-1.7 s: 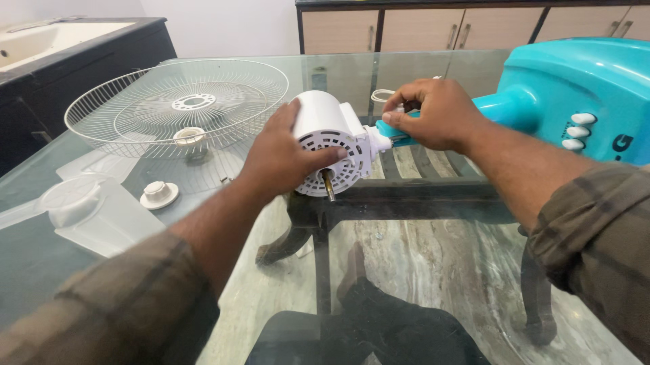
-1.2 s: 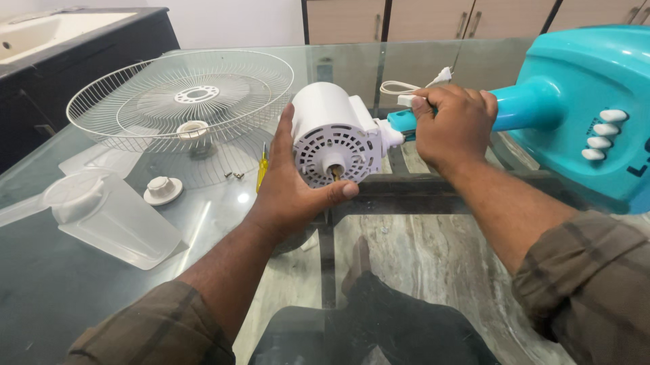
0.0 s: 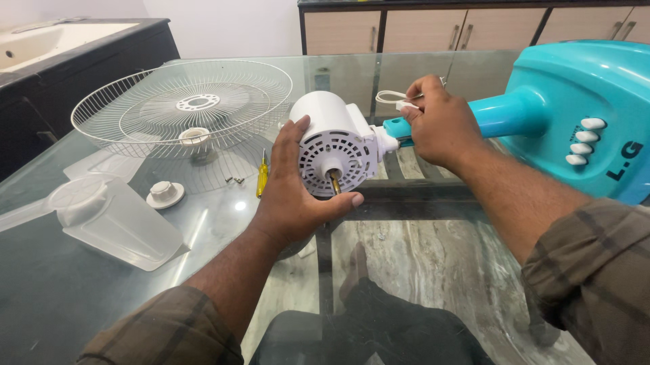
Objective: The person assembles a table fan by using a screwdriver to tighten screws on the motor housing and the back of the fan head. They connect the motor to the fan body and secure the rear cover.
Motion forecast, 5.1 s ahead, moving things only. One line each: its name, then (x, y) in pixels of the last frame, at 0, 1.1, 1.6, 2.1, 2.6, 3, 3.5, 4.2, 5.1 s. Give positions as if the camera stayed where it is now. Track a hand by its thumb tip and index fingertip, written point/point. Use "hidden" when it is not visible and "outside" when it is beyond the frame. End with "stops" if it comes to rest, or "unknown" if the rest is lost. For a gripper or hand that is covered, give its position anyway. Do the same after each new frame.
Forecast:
white wing-knob bolt: (406, 105) hidden (400, 111) (396, 114) (400, 116) stops
left hand: (356, 204)/(303, 119) (351, 204)/(302, 122) (351, 203)/(302, 120) (356, 156)/(325, 100) (353, 174)/(346, 113) (352, 172)/(345, 111) (355, 172)/(345, 111) (351, 170)/(341, 110) (350, 169)/(338, 111)
right hand: (401, 106)/(411, 95) (395, 118)/(395, 109) (420, 112)/(398, 104) (410, 125)/(388, 109) (387, 123)/(400, 110) (408, 120)/(396, 112) (383, 131)/(397, 117) (410, 116)/(395, 110) (408, 119)/(393, 110)

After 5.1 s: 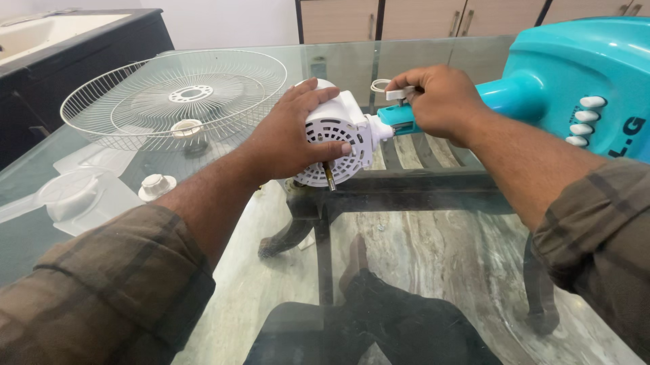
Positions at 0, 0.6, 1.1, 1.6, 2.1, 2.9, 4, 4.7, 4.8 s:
white wing-knob bolt: (399, 95) (399, 95) (398, 95) (400, 90) (401, 93) (398, 91) (408, 91) (407, 74) (408, 78)
right hand: (406, 102)/(391, 93) (390, 99)/(394, 91) (402, 101)/(391, 95) (403, 96)/(395, 76) (411, 97)/(394, 90) (404, 91)/(393, 81) (410, 95)/(393, 90) (408, 78)/(413, 69) (407, 81)/(414, 74)

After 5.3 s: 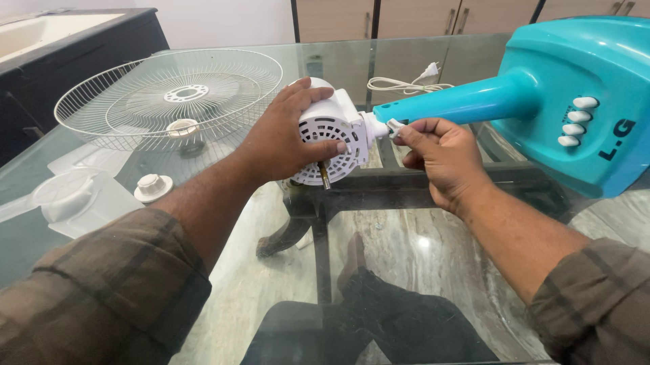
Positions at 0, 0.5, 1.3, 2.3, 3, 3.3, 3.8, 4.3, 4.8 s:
white wing-knob bolt: (396, 128) (375, 147) (266, 95) hidden hidden (243, 163) stops
left hand: (344, 151)/(327, 91) (363, 151)/(370, 121) (280, 95)/(277, 97) (249, 152)/(238, 159) (265, 125)/(241, 110) (336, 161)/(319, 104) (340, 156)/(318, 91) (311, 132)/(298, 118) (334, 162)/(331, 148)
right hand: (405, 131)/(406, 133) (388, 145)/(388, 150) (385, 142)/(383, 152) (376, 161)/(379, 167) (407, 132)/(410, 138) (440, 116)/(471, 119) (414, 131)/(448, 100) (407, 135)/(428, 115) (398, 143)/(403, 140)

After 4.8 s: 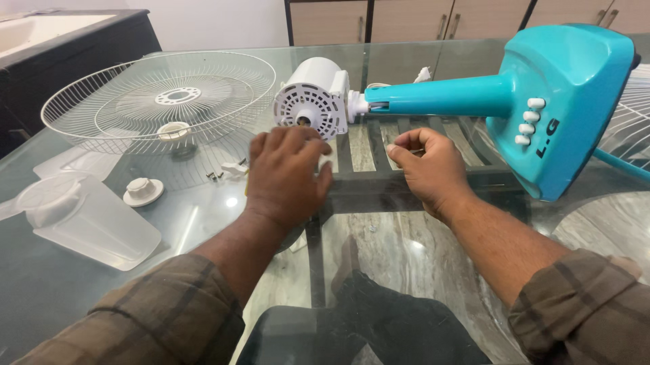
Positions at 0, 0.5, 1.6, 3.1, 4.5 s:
turquoise table fan body with white motor: (471, 95) (471, 95) (474, 91) (434, 94) (428, 98)
left hand: (324, 167)/(321, 152) (293, 141)/(294, 134) (302, 146)/(292, 139) (318, 165)/(304, 129) (454, 194)/(403, 119)
right hand: (388, 148)/(393, 145) (409, 140)/(428, 103) (556, 88)/(594, 3) (508, 40)/(521, 27) (512, 98)/(485, 110)

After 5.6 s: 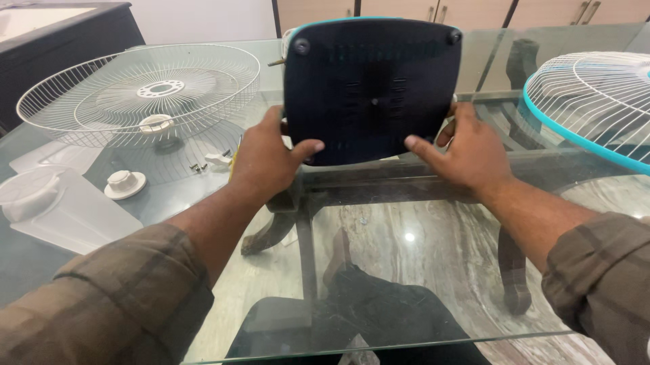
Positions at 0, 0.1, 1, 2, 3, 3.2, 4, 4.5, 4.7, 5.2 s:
turquoise table fan body with white motor: (372, 91) (363, 89) (362, 87) (368, 86) (357, 86) (365, 86) (371, 77) (362, 78) stops
left hand: (322, 147)/(289, 114) (313, 140)/(277, 108) (297, 152)/(272, 99) (304, 146)/(273, 113) (315, 160)/(254, 95) (317, 162)/(256, 94) (308, 158)/(281, 111) (309, 168)/(304, 164) (271, 166)/(261, 152) (236, 176)/(222, 162)
right hand: (410, 143)/(450, 113) (407, 152)/(445, 112) (407, 128)/(446, 87) (403, 116)/(404, 104) (389, 163)/(438, 91) (396, 157)/(452, 93) (412, 119)/(464, 91) (376, 154)/(396, 167) stops

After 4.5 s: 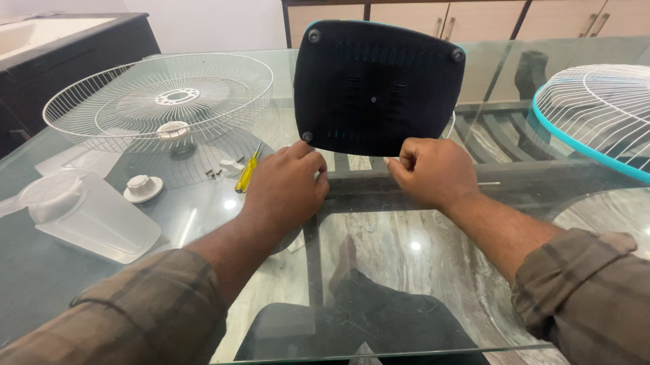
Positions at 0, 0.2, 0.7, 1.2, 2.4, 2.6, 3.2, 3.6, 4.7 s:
turquoise table fan body with white motor: (376, 89) (376, 89) (376, 89) (376, 89) (396, 88) stops
yellow-handled screwdriver: (248, 172) (250, 170) (256, 163) (341, 169) (443, 140) (437, 139) (427, 140) (374, 173) (332, 164)
left hand: (323, 175)/(318, 171) (287, 172)/(277, 158) (252, 181)/(239, 167) (332, 181)/(326, 168) (350, 170)/(314, 135) (350, 170)/(316, 129) (351, 189)/(337, 168) (370, 205)/(366, 163) (349, 177)/(335, 168)
right hand: (391, 163)/(411, 177) (393, 162)/(411, 172) (394, 160)/(412, 172) (375, 186)/(371, 142) (420, 133)/(454, 115) (417, 140)/(451, 115) (411, 145)/(439, 111) (363, 170)/(368, 155) (333, 145)/(318, 158)

